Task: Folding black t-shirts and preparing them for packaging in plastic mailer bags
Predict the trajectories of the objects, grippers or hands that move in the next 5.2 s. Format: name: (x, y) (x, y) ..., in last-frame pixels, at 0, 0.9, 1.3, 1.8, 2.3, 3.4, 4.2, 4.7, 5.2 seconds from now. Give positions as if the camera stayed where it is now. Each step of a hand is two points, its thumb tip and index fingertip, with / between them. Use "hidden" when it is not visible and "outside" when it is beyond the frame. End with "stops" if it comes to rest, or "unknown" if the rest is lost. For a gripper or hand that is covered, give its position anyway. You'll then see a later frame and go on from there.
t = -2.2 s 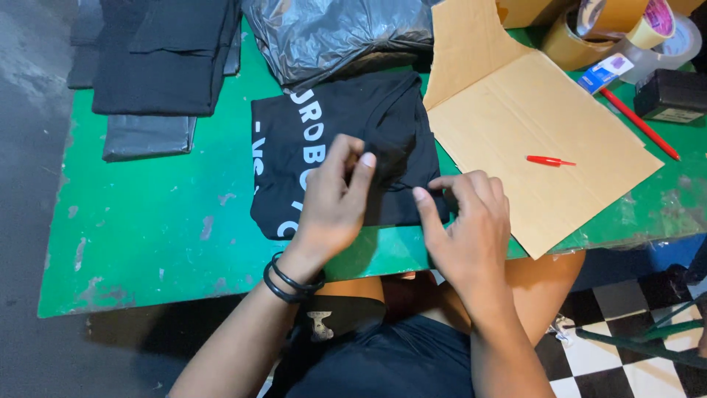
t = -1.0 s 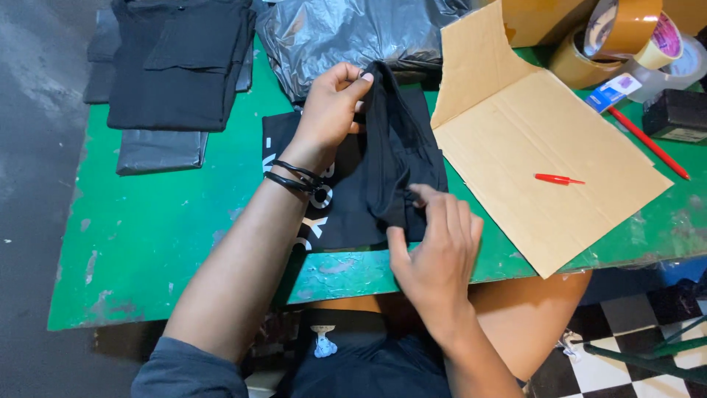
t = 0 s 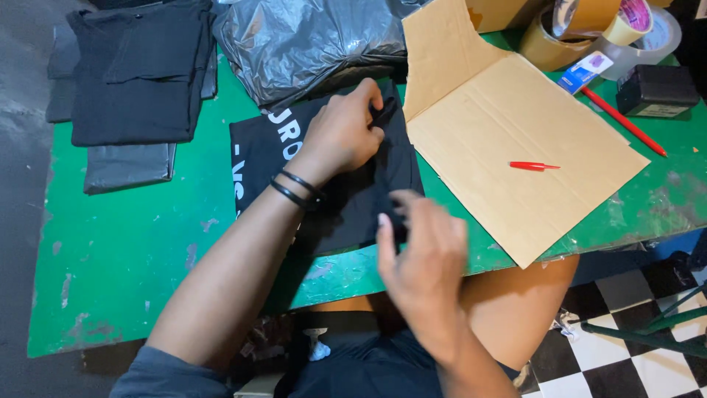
black t-shirt with white lettering: (337, 182) (319, 175) (219, 178) (216, 196) (211, 194) (231, 222) (222, 208) (233, 213) (229, 214)
left hand: (376, 128)/(376, 109) (367, 153)/(375, 105) (102, 129)/(64, 80) (86, 214)/(60, 191) (199, 263)/(200, 266) (149, 204)/(146, 166) (290, 94)/(286, 112) (325, 109)/(333, 115) (326, 115)/(329, 99)
right hand: (383, 219)/(390, 197) (368, 230)/(360, 182) (89, 222)/(86, 223) (258, 293)/(253, 268) (410, 216)/(389, 207) (330, 201)/(326, 141) (312, 139)/(334, 122) (400, 91)/(395, 100) (361, 106)/(354, 91)

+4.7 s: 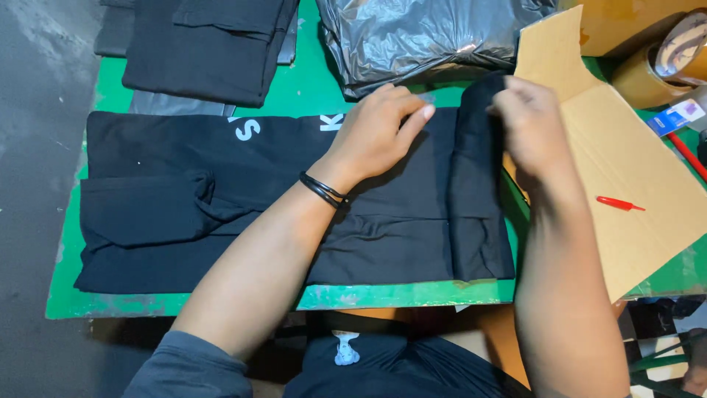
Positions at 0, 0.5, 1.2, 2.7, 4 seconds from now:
left hand: (429, 109)/(428, 116) (416, 114)/(425, 99) (405, 112)/(395, 124) (428, 244)/(410, 238) (393, 284)/(398, 258)
right hand: (496, 105)/(487, 113) (457, 112)/(449, 95) (467, 105)/(470, 108) (443, 285)/(455, 262) (414, 277)/(414, 272)

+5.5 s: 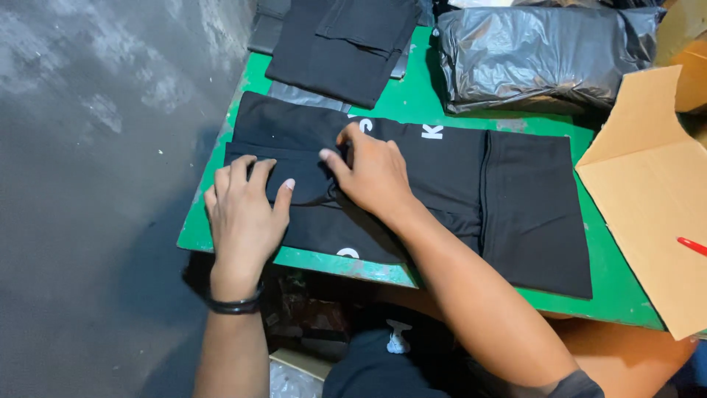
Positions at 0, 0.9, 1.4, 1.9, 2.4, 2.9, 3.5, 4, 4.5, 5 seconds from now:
black t-shirt with white lettering: (414, 193) (411, 192) (405, 195) (410, 196) (386, 189) (394, 193) (421, 201) (385, 189) (339, 190) (330, 187)
left hand: (289, 186)/(273, 165) (303, 189)/(292, 153) (301, 189)/(285, 148) (306, 191)/(300, 158) (443, 189)/(457, 157) (584, 170)/(554, 158) (596, 155)/(620, 133) (349, 116)/(358, 95) (299, 116)/(321, 100) (280, 129)/(298, 117)
right hand: (328, 156)/(340, 145) (314, 181)/(320, 171) (316, 186)/(320, 172) (334, 181)/(329, 162) (551, 261)/(585, 257) (563, 266)/(573, 265) (628, 289)/(665, 279) (313, 245)/(317, 243) (276, 239)/(283, 251) (376, 221)/(409, 192)

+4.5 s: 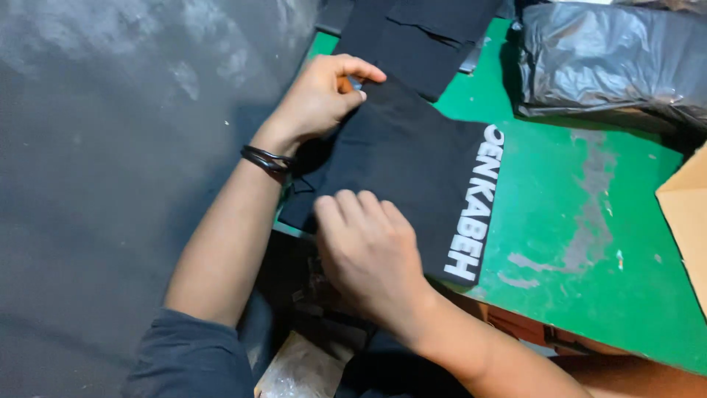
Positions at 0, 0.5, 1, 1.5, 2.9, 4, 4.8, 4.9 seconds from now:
black t-shirt with white lettering: (392, 177) (381, 173) (560, 229) (613, 233) (598, 235) (587, 233) (597, 239) (600, 239)
left hand: (358, 97)/(383, 82) (336, 108)/(356, 97) (487, 156)/(509, 153) (498, 210)/(510, 185) (513, 149)/(502, 157) (502, 142)/(487, 150) (512, 249)/(512, 225) (537, 250)/(524, 225)
right hand: (328, 217)/(333, 230) (427, 213)/(466, 188) (659, 267)/(693, 236) (511, 312)/(521, 292) (534, 282)/(553, 304) (487, 309)/(513, 285) (521, 320)/(536, 270) (520, 278)/(570, 237)

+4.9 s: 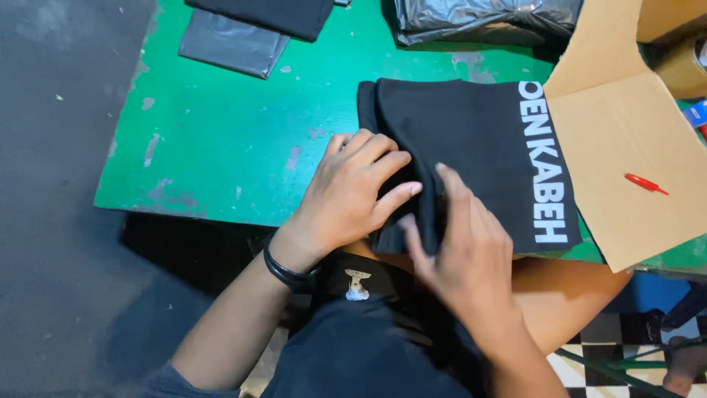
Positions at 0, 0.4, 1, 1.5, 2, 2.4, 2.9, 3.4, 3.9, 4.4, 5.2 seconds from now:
black t-shirt with white lettering: (470, 164) (464, 165) (488, 158) (483, 163) (482, 162) (486, 167) (486, 167) (486, 168) (496, 156) (483, 152) (478, 153)
left hand: (418, 186)/(407, 164) (418, 194)/(429, 167) (456, 194)/(455, 167) (464, 166)/(474, 138) (490, 151)/(482, 151) (493, 173)/(493, 159) (534, 166)/(515, 166) (489, 186)/(508, 167) (407, 147)/(419, 108) (405, 149)/(391, 125) (402, 199)/(381, 185)
right hand: (408, 217)/(442, 167) (500, 167)/(503, 146) (603, 159)/(616, 150) (481, 180)/(500, 149) (501, 183)/(514, 153) (547, 167)/(564, 147) (543, 165)/(555, 147) (537, 166)/(552, 148) (475, 188)/(486, 159) (425, 202)/(426, 185) (432, 127)/(442, 127)

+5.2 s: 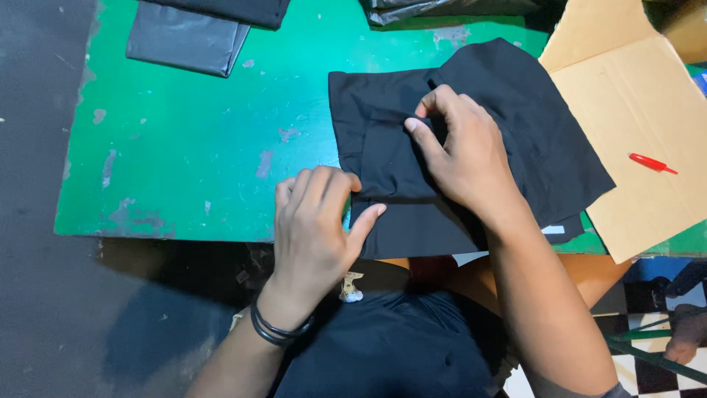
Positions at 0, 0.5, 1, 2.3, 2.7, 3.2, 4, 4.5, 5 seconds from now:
black t-shirt with white lettering: (464, 149) (467, 151) (470, 151) (463, 170) (465, 156) (470, 159) (475, 164) (472, 165) (481, 162)
left hand: (383, 206)/(358, 193) (375, 200)/(367, 193) (357, 201)/(351, 202) (465, 149)/(456, 146) (467, 151)/(465, 139) (450, 173)/(460, 129) (486, 131)/(529, 85) (486, 116)/(500, 95) (497, 43)/(520, 33)
right hand: (413, 122)/(424, 121) (417, 121)/(424, 119) (403, 149)/(415, 129) (575, 121)/(584, 110) (568, 134)/(580, 111) (500, 137)/(509, 139) (556, 211)/(597, 185) (598, 196)/(598, 189) (629, 193)/(627, 183)

